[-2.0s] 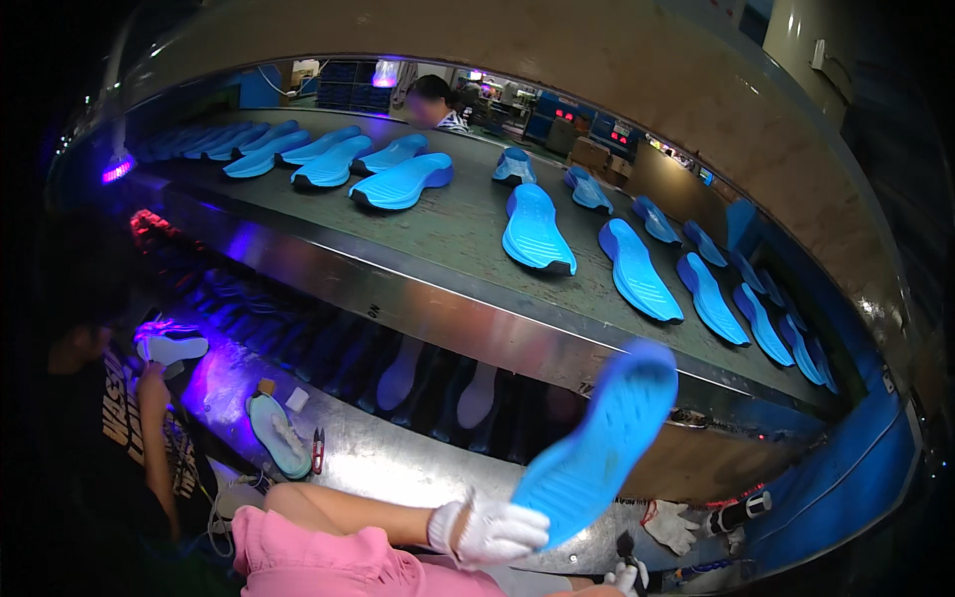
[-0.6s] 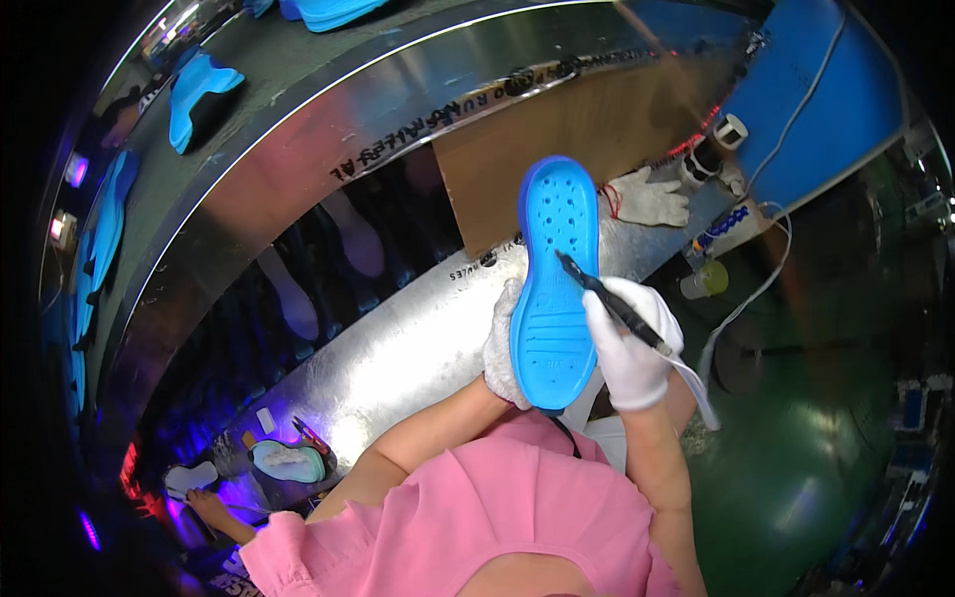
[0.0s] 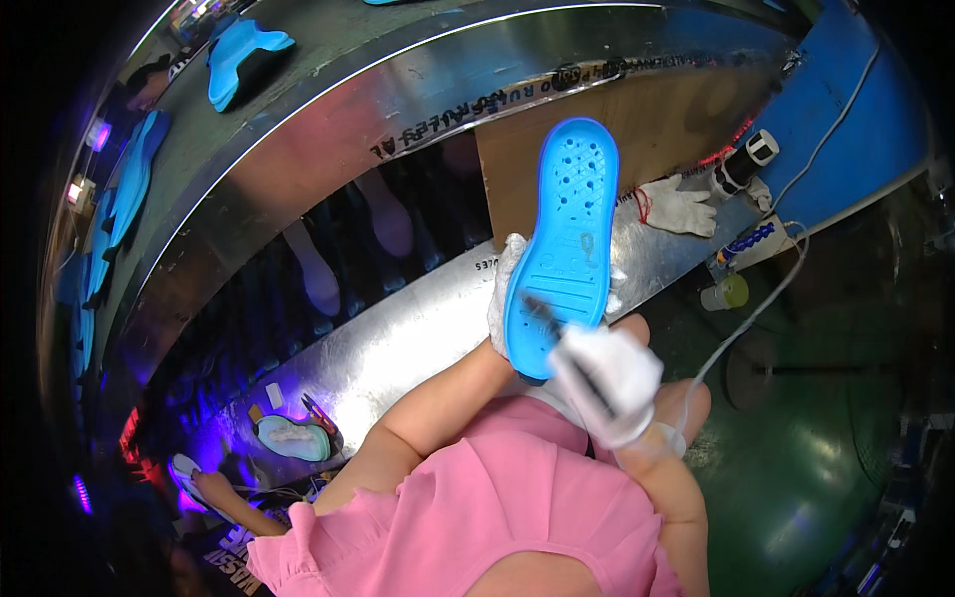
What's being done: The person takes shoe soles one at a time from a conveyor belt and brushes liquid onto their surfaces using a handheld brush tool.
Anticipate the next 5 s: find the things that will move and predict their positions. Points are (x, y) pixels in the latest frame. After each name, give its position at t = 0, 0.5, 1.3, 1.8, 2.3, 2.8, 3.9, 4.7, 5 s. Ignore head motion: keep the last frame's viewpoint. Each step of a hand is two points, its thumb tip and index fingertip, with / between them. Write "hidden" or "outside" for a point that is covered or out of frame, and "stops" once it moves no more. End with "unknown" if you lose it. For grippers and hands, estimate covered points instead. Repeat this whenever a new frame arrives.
blue shoe sole: (564, 246) (599, 262) (593, 266) (495, 267) (186, 63) stops
blue shoe sole: (134, 172) (134, 172) (134, 172) (134, 172) (134, 172) (167, 143) (446, 224) (547, 293) (580, 275)
black brush with feed tube: (579, 370) (573, 347) (591, 363) (669, 354) (638, 306) (635, 312) (697, 316) (657, 325) (639, 274)
left hand: (509, 234)/(600, 238) (543, 214)/(601, 246) (561, 235)/(589, 223) (399, 273)/(488, 284) (193, 133)/(191, 111) (154, 201)/(151, 191) (460, 412)/(466, 386) (508, 287)/(569, 307) (524, 269)/(595, 283)
right hand: (563, 352)/(571, 338) (557, 358)/(552, 332) (598, 368)/(579, 350) (646, 389)/(674, 338) (626, 298)/(641, 275) (636, 305)/(641, 284) (683, 311)/(677, 294) (649, 327)/(655, 320) (612, 274)/(625, 266)

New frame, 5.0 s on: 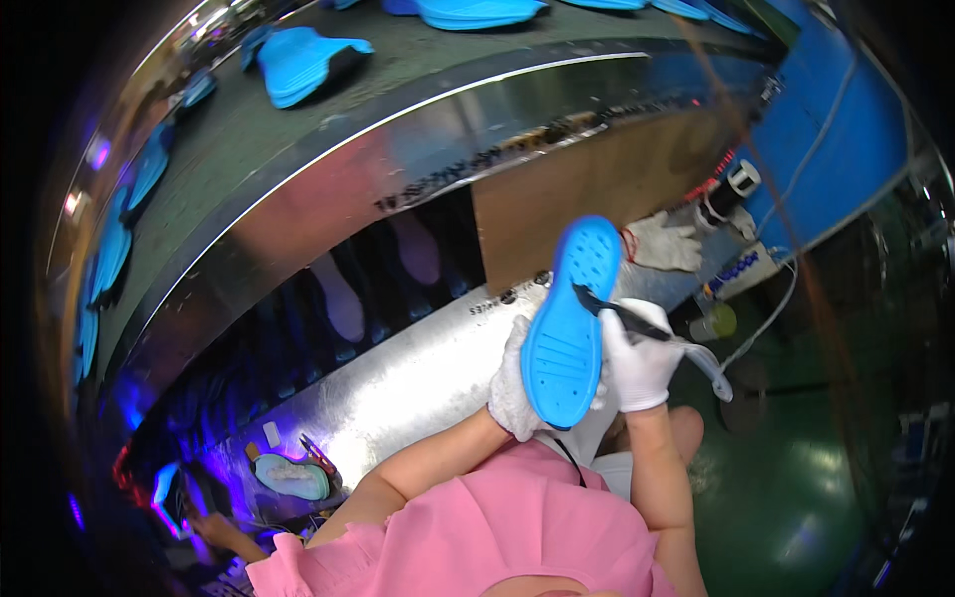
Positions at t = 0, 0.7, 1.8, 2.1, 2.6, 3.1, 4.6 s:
blue shoe sole: (195, 90) (195, 90) (195, 90) (195, 90) (195, 90) (195, 90) (544, 336)
blue shoe sole: (571, 321) (564, 294) (591, 334) (586, 320) (556, 287) (246, 119) (246, 119)
black brush with feed tube: (627, 318) (565, 398) (584, 411) (591, 397) (602, 405) (607, 408) (606, 330)
left hand: (519, 317)/(586, 327) (504, 303)/(590, 309) (571, 286)/(585, 279) (555, 269)/(570, 262) (503, 231)/(537, 229) (182, 246)/(249, 185) (530, 371)/(528, 350)
right hand: (601, 319)/(613, 310) (554, 401)/(560, 383) (572, 408)/(557, 393) (585, 397)/(571, 380) (598, 401)/(579, 389) (575, 416)/(597, 392) (597, 326)/(598, 345)

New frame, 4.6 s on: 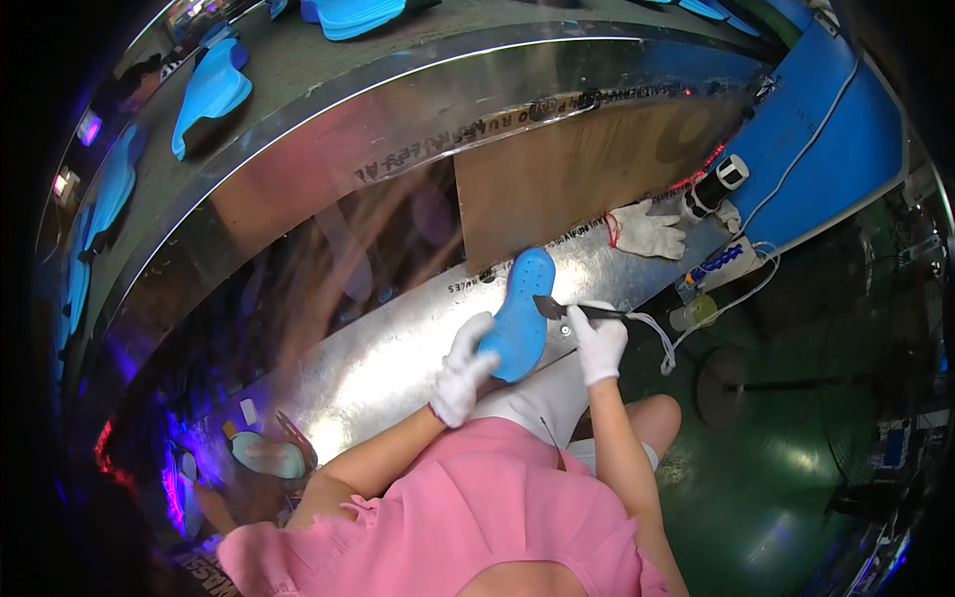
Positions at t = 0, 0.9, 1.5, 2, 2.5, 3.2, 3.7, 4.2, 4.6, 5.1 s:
blue shoe sole: (518, 315) (531, 270) (544, 268) (564, 310) (538, 298) (512, 280) hidden hidden hidden hidden
blue shoe sole: (209, 93) (209, 93) (209, 93) (209, 93) (209, 93) (209, 93) (209, 93) (81, 217) (437, 276) (508, 320)
black brush with feed tube: (582, 310) (509, 398) (538, 391) (527, 401) (550, 396) (552, 387) (593, 370) (589, 356) (664, 339) (620, 346)
left hand: (502, 351)/(501, 329) (489, 287)/(560, 294) (462, 243)/(556, 258) (515, 282)/(540, 265) (472, 278)/(503, 258) (437, 276)/(475, 263) unknown
right hand: (572, 306)/(573, 325) (511, 381)/(501, 367) (515, 394)/(519, 371) (518, 399)/(506, 379) (544, 392)/(526, 376) (520, 375)/(526, 361) (572, 385)/(596, 353) (564, 367)/(583, 343) (661, 342)/(663, 320) (614, 348)/(614, 335)

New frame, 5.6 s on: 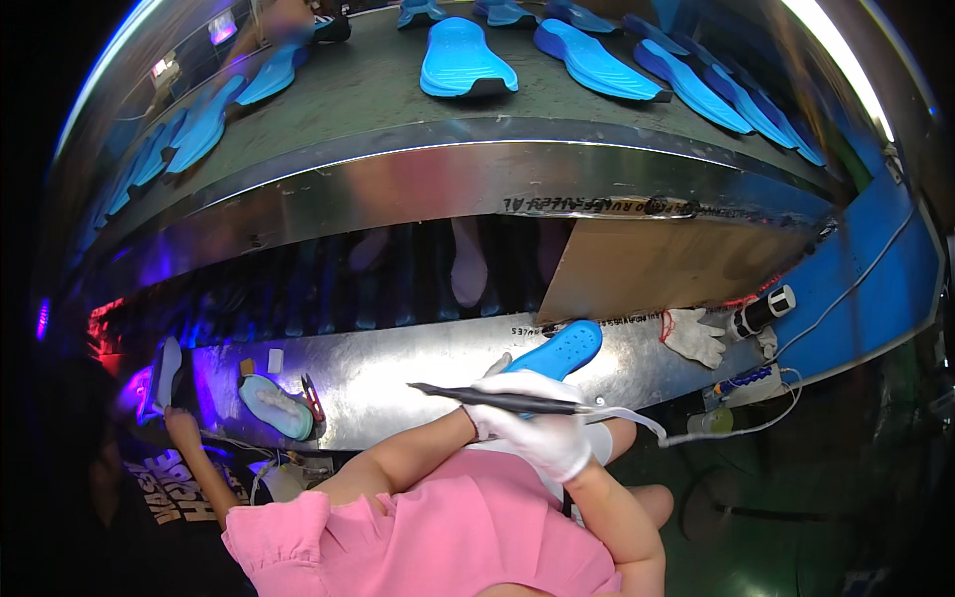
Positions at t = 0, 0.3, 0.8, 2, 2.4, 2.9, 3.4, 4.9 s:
blue shoe sole: (552, 355) (569, 379) (620, 370) (619, 363) (618, 381) (614, 358) (604, 332) (212, 111)
black brush with feed tube: (507, 400) (641, 421) (667, 440) (565, 444) (592, 438) (609, 436) (631, 435) (615, 417)
left hand: (503, 359)/(539, 381) (522, 356)/(577, 388) (565, 364)/(604, 378) (573, 303)/(617, 349) (597, 333)/(602, 346) (605, 302)/(610, 312) (587, 265)/(596, 296) (571, 138)/(580, 91)
right hand: (496, 412)/(498, 392) (631, 418)/(640, 410) (622, 408)/(638, 397) (565, 444)/(562, 431) (581, 433)/(578, 415) (599, 434)/(591, 414) (621, 428)/(612, 405) (600, 422)/(615, 406)

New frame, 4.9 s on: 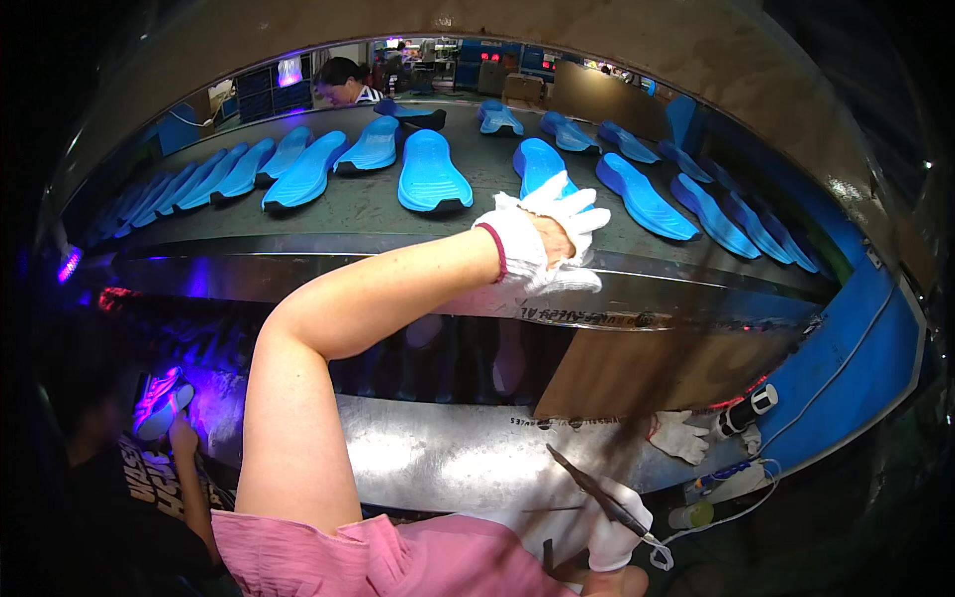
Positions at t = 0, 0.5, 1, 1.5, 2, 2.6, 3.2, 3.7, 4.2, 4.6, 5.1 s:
blue shoe sole: (410, 113) (400, 123) (391, 132) (421, 110) (450, 91) (526, 271) (564, 465) (589, 453) (604, 446) (612, 427) (614, 419)
black brush with feed tube: (600, 496) (599, 463) (590, 457) (599, 472) (594, 476) (659, 492) (646, 522) (637, 473) (626, 487) (571, 501) (583, 499)
left hand: (589, 261)/(601, 221) (458, 127)/(451, 118) (375, 160)/(381, 153) (373, 126)/(368, 121) (444, 89)/(442, 76) (457, 404)/(467, 390) (534, 440)/(555, 463) (554, 434)/(596, 464) (568, 450)/(605, 457) (564, 418)/(616, 439) (575, 384)/(625, 424)
right hand: (586, 498)/(601, 486) (581, 468)/(595, 453) (577, 463)/(588, 449) (585, 473)/(596, 460) (582, 476)/(595, 465) (658, 495)/(664, 487) (645, 516)/(648, 509) (618, 471)/(626, 468) (612, 474)/(629, 463) (566, 497)/(575, 485) (571, 502)/(575, 488)

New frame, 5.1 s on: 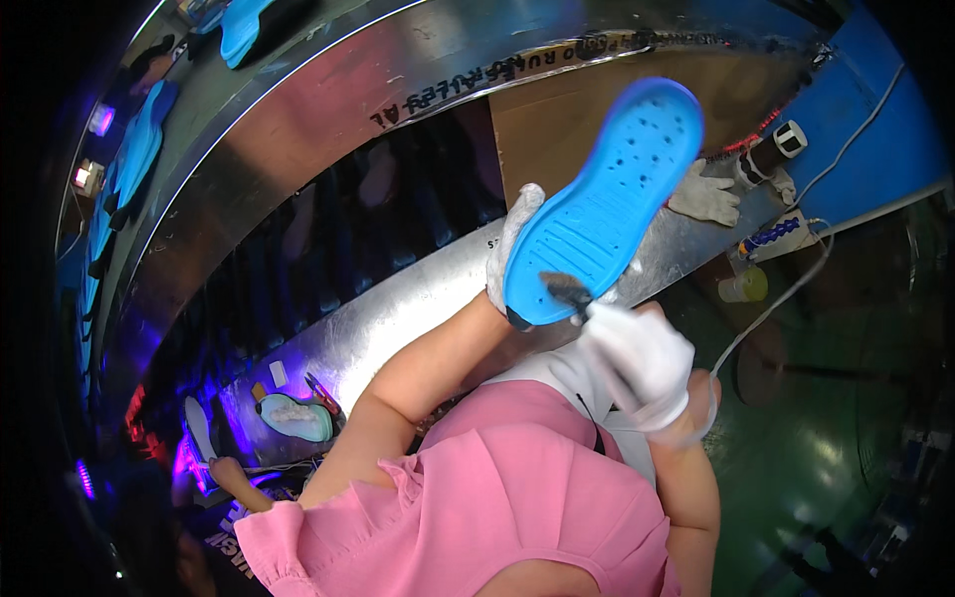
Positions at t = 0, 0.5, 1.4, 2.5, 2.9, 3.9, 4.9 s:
blue shoe sole: (604, 206) (631, 272) (591, 220) (91, 129) (91, 129) hidden hidden
blue shoe sole: (140, 142) (140, 142) (140, 142) (152, 135) (387, 190) (594, 271) (567, 225)
black brush with feed tube: (604, 340) (603, 345) (655, 344) (655, 342) (711, 321) (618, 291) (621, 325)
left hand: (527, 178)/(624, 206) (565, 252)/(589, 218) (546, 158)/(570, 184) (152, 181)/(145, 177) (463, 371)/(461, 353) (532, 263)/(593, 269) (474, 238)/(584, 231)
right hand: (591, 347)/(587, 330) (583, 356)/(573, 338) (629, 344)/(626, 328) (630, 348)/(649, 325) (706, 324)/(713, 303) (613, 295)/(620, 286) (576, 333)/(584, 316)

